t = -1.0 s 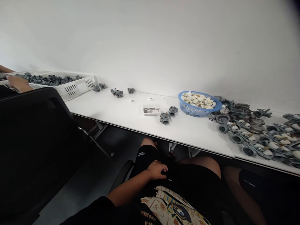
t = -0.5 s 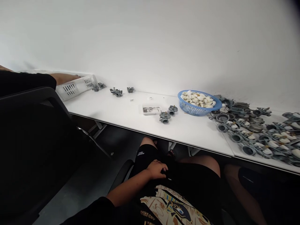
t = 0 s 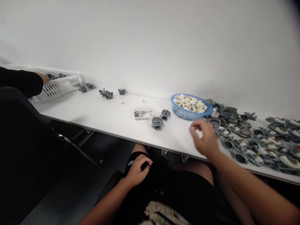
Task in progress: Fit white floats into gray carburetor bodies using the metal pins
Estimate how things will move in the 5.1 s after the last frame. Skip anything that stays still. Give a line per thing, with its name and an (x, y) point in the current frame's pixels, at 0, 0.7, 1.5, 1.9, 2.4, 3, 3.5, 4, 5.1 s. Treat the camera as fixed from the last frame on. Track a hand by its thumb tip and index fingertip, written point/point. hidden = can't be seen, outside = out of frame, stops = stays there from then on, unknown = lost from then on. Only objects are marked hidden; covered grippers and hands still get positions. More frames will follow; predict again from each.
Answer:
white plastic float: hidden hidden hidden hidden hidden hidden (190, 106) (173, 116) (164, 116)
left hand: (147, 166)/(151, 165) (125, 107)/(115, 103) (122, 101)/(121, 101) (120, 102)/(119, 102) (122, 107)/(123, 102) (122, 104)/(121, 101) (122, 108)/(122, 105) (131, 108)/(132, 106) (167, 120)/(168, 113)
right hand: (185, 130)/(186, 129) (176, 120)/(177, 124) (176, 118)/(176, 121) (177, 118)/(177, 121) (196, 104)/(196, 101) (187, 110)/(188, 109) (188, 108)/(189, 107) (173, 116)/(174, 114) (170, 118)/(166, 118)

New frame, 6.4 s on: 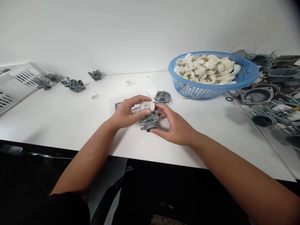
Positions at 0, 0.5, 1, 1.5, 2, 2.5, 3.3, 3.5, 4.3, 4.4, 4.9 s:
white plastic float: (148, 107) (148, 115) (150, 115) (149, 115) (150, 116) (150, 116) stops
left hand: (149, 112)/(151, 101) (150, 126)/(149, 111) (151, 127)/(149, 111) (151, 126)/(154, 111) (150, 127)/(153, 106) (151, 125)/(151, 111) (151, 126)/(152, 112) (153, 127)/(153, 113) (157, 125)/(154, 112) (157, 126)/(155, 112) (157, 126)/(159, 107)
right hand: (152, 131)/(153, 105) (150, 135)/(152, 109) (149, 135)/(154, 112) (150, 136)/(153, 113) (150, 136)/(153, 113) (150, 136)/(154, 113) (150, 136)/(154, 113) (152, 138)/(155, 113) (174, 84)/(171, 88) (158, 72)/(157, 79) (132, 106)/(132, 103)

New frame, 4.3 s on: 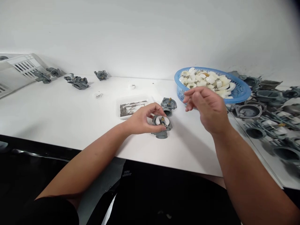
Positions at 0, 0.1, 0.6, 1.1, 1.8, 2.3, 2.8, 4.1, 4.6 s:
thin metal pin: hidden hidden hidden hidden (188, 123) (178, 129) (172, 129) stops
left hand: (166, 128)/(163, 116) (166, 129)/(164, 116) (165, 130)/(168, 112) (167, 131)/(165, 115) (169, 130)/(164, 117) (164, 132)/(167, 117) (164, 131)/(167, 118) (165, 131)/(166, 112) (164, 132)/(167, 114)
right hand: (188, 93)/(182, 96) (175, 80)/(171, 86) (138, 108)/(137, 106) (137, 107)/(139, 107) (191, 122)/(188, 128) (183, 133)/(188, 139) (179, 131)/(181, 135) (179, 132)/(176, 133) (178, 133)/(177, 135)

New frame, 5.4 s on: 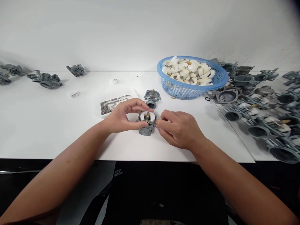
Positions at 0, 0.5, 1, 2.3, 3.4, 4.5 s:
right hand: (161, 125)/(161, 127) (160, 126)/(161, 128) (160, 126)/(161, 127) (159, 124)/(158, 125) (155, 125)/(155, 126) (155, 122)/(154, 125)

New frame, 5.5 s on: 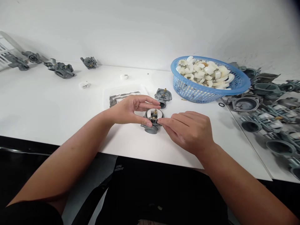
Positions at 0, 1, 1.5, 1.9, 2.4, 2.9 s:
gray carburetor body: (153, 121) (152, 120) (146, 116) (146, 114) (152, 118) (150, 120)
white plastic float: (154, 114) (153, 113) (147, 109) (147, 108) (153, 111) (151, 115)
left hand: (152, 129)/(162, 107) (153, 126)/(160, 109) (155, 124)/(158, 109) (153, 126)/(156, 108) (154, 123)/(158, 107) (154, 129)/(162, 112)
right hand: (164, 119)/(164, 124) (168, 134)/(162, 132) unknown

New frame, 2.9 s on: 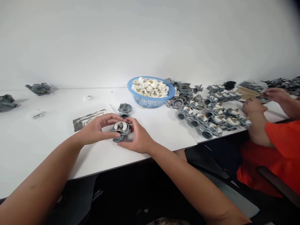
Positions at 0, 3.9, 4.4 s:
gray carburetor body: (121, 131) (227, 99) (227, 99)
white plastic float: (121, 126) (230, 98) (230, 98)
left hand: (119, 136)/(124, 121) (129, 122)/(121, 133) (130, 127)/(119, 134)
right hand: (118, 145)/(125, 119) (225, 72)/(226, 79) unknown

